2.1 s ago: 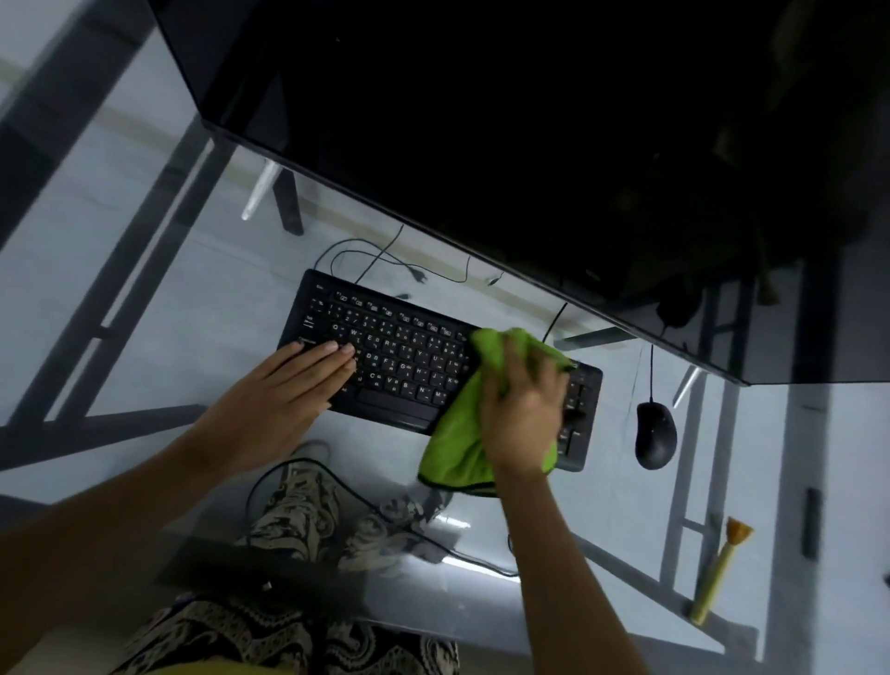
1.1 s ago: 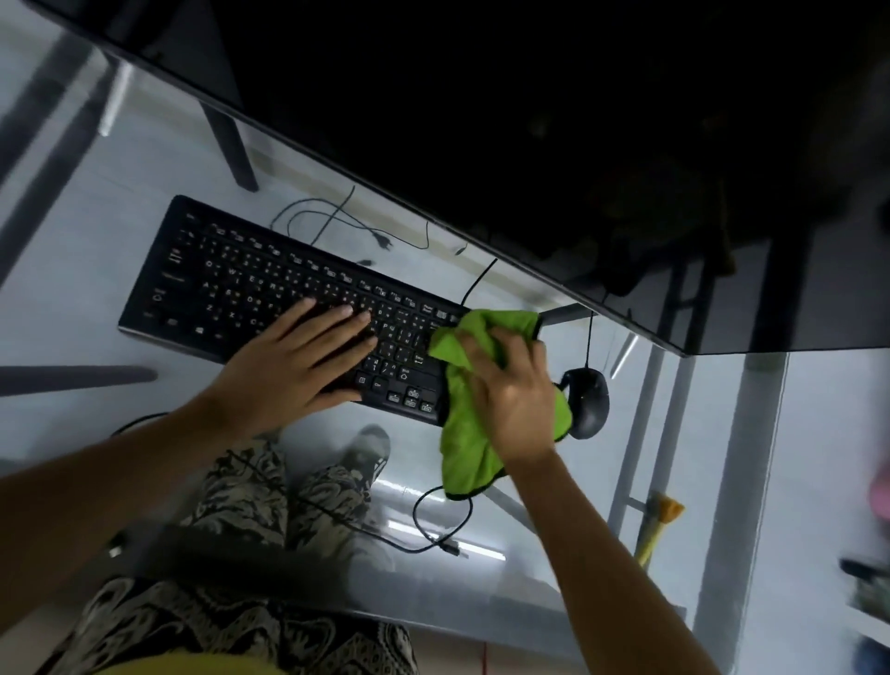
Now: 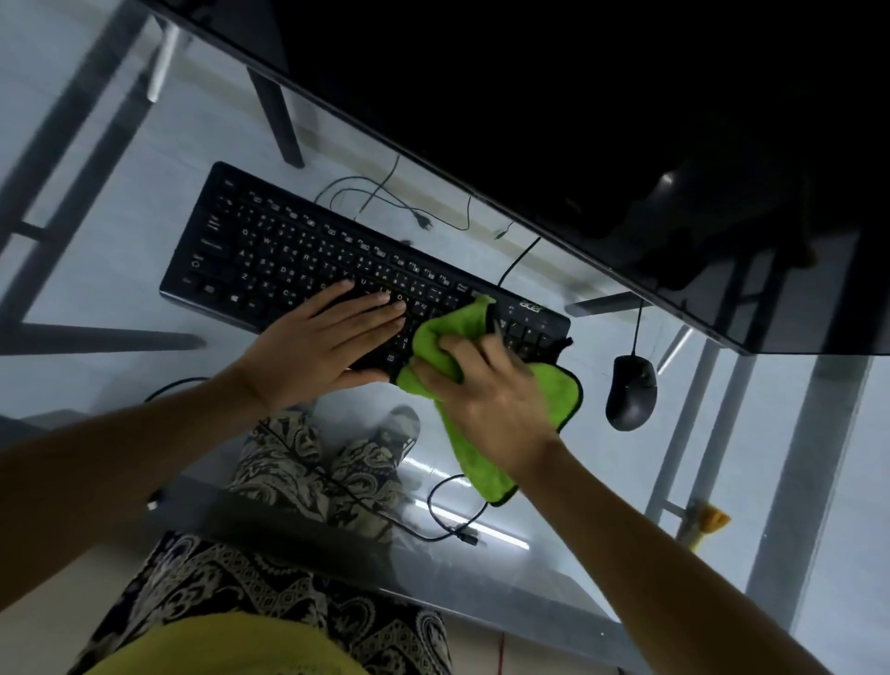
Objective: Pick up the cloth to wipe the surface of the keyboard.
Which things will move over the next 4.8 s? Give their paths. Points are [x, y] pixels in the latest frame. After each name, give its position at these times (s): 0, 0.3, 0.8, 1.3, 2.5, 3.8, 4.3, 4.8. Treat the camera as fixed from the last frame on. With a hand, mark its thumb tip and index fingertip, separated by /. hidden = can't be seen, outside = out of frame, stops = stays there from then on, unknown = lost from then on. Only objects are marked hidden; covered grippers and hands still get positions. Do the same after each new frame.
green microfiber cloth: [480, 397] [526, 412] [488, 374] [516, 396] [536, 470] [384, 309] [319, 316] [396, 321]
left hand: [391, 360]/[398, 305] [389, 362]/[398, 307] [388, 358]/[395, 303] [391, 367]/[396, 320] [392, 367]/[397, 319] [238, 322]/[206, 205] [243, 319]/[218, 198] [219, 318]/[297, 318]
right hand: [448, 379]/[419, 362] [492, 400]/[475, 378] [500, 312]/[515, 289] [532, 326]/[545, 307] [539, 423]/[542, 390] [303, 263]/[335, 224] [281, 297]/[268, 234] [382, 307]/[369, 236]

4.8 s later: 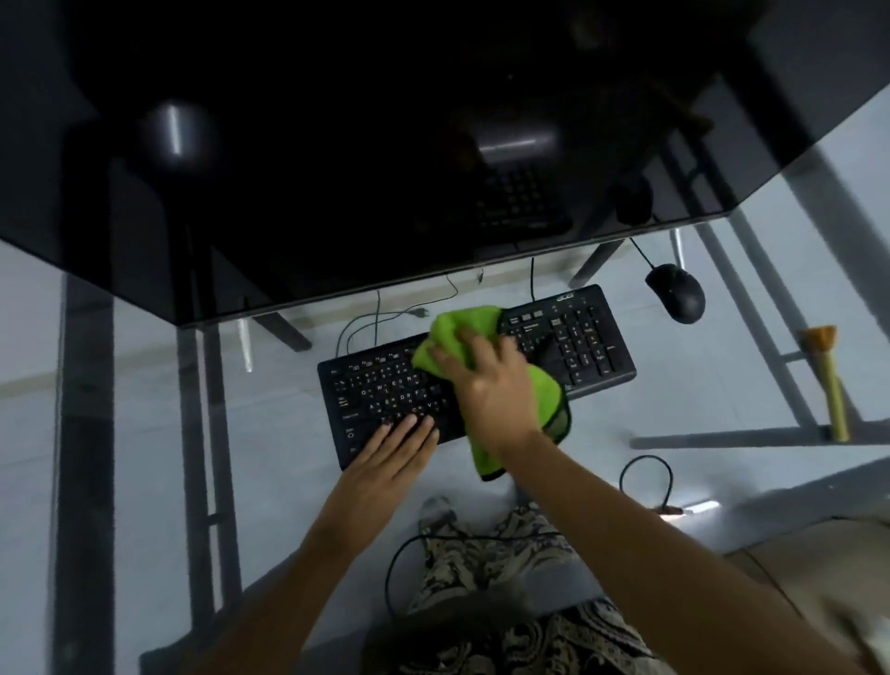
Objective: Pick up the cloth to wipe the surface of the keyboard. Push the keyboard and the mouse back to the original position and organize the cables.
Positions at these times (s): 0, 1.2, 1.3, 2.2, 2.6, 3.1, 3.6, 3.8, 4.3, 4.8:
green microfiber cloth: [484, 384] [504, 384] [531, 379] [740, 412] [772, 402] stops
black keyboard: [476, 373] [476, 373] [476, 373] [476, 373] [476, 373] [489, 372] [466, 314] [460, 303] stops
black computer mouse: [676, 292] [676, 292] [676, 292] [676, 292] [676, 292] [676, 292] [676, 292] [676, 292] [676, 292] [650, 283]
left hand: [386, 467]/[429, 429] [378, 462]/[427, 422] [379, 462]/[428, 421] [712, 446]/[734, 417] [707, 389]/[711, 343] [438, 454]/[332, 413] [392, 368]/[319, 338] [386, 355]/[311, 327] [525, 354]/[500, 310] [586, 357]/[572, 322]
right hand: [476, 378]/[437, 341] [504, 378]/[469, 344] [536, 364]/[509, 324] [780, 388]/[785, 355] [753, 355]/[766, 315] [608, 391]/[626, 326] [575, 328]/[597, 286] [566, 310]/[591, 267] [627, 297]/[654, 260] [656, 302]/[677, 269]

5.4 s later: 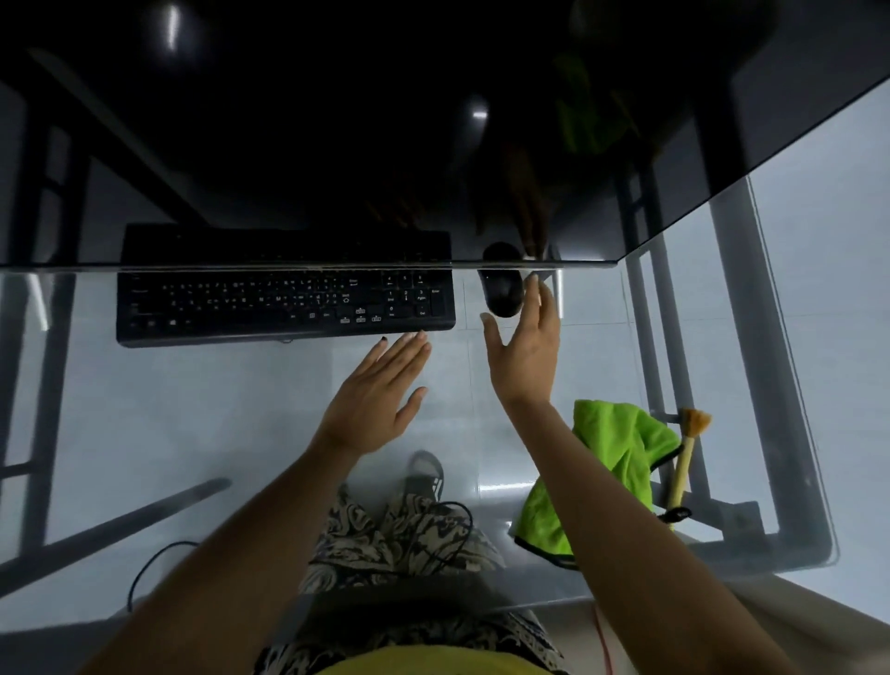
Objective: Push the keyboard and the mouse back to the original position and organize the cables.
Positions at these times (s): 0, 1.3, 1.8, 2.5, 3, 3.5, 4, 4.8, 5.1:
loose black cable: [428, 551] outside hidden hidden hidden hidden hidden hidden hidden

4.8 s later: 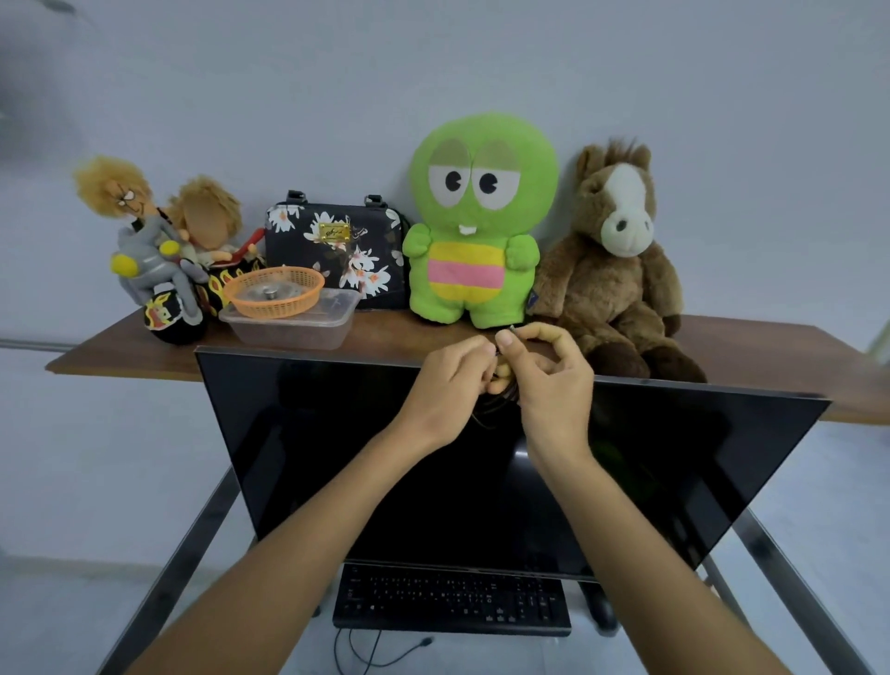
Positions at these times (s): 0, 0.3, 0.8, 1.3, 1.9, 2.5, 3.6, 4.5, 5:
green microfiber cloth: hidden hidden hidden outside outside outside outside [854, 502] [774, 363]
loose black cable: [498, 390] [499, 379] [499, 397] [563, 528] [593, 668] [596, 668] [595, 670] [595, 670] hidden
left hand: [492, 344]/[483, 380] [490, 351]/[477, 384] [495, 353]/[501, 369] [556, 513]/[556, 496] [578, 659]/[573, 642] [591, 654]/[586, 641] outside outside [824, 288]/[797, 288]
right hand: [502, 334]/[512, 336] [489, 369]/[479, 366] [505, 355]/[499, 387] [579, 503]/[577, 507] [610, 655]/[614, 669] [608, 657]/[616, 647] outside outside outside

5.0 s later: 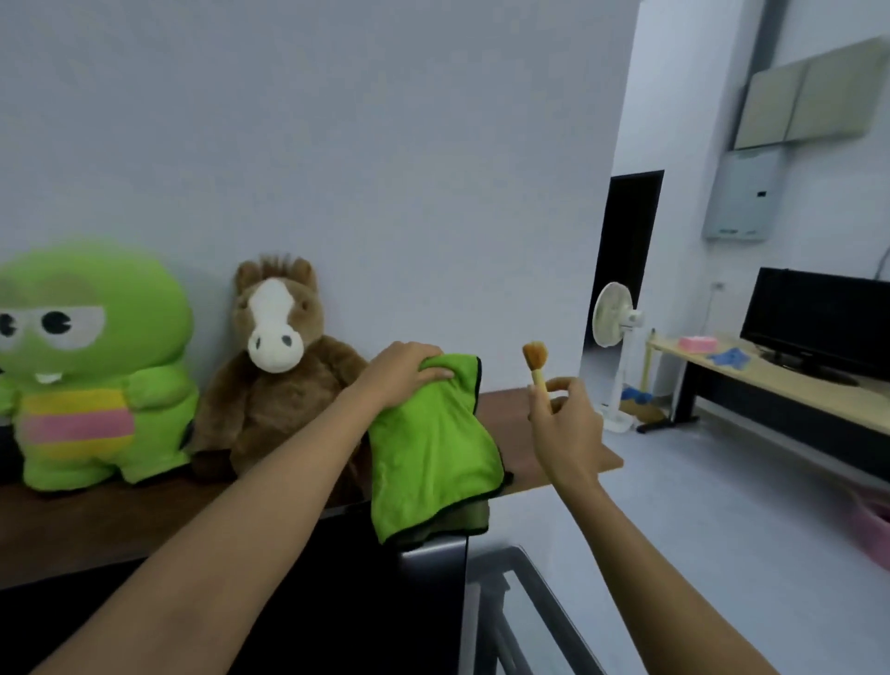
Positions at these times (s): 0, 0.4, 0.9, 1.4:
small yellow brush: [540, 383] [527, 403] [509, 425] [501, 419]
left hand: [453, 374]/[432, 377] [432, 396]/[428, 371] [466, 452]/[445, 414] [460, 434]/[438, 395]
right hand: [538, 383]/[546, 392] [525, 416]/[524, 413] [509, 435]/[512, 431] [504, 409]/[514, 422]

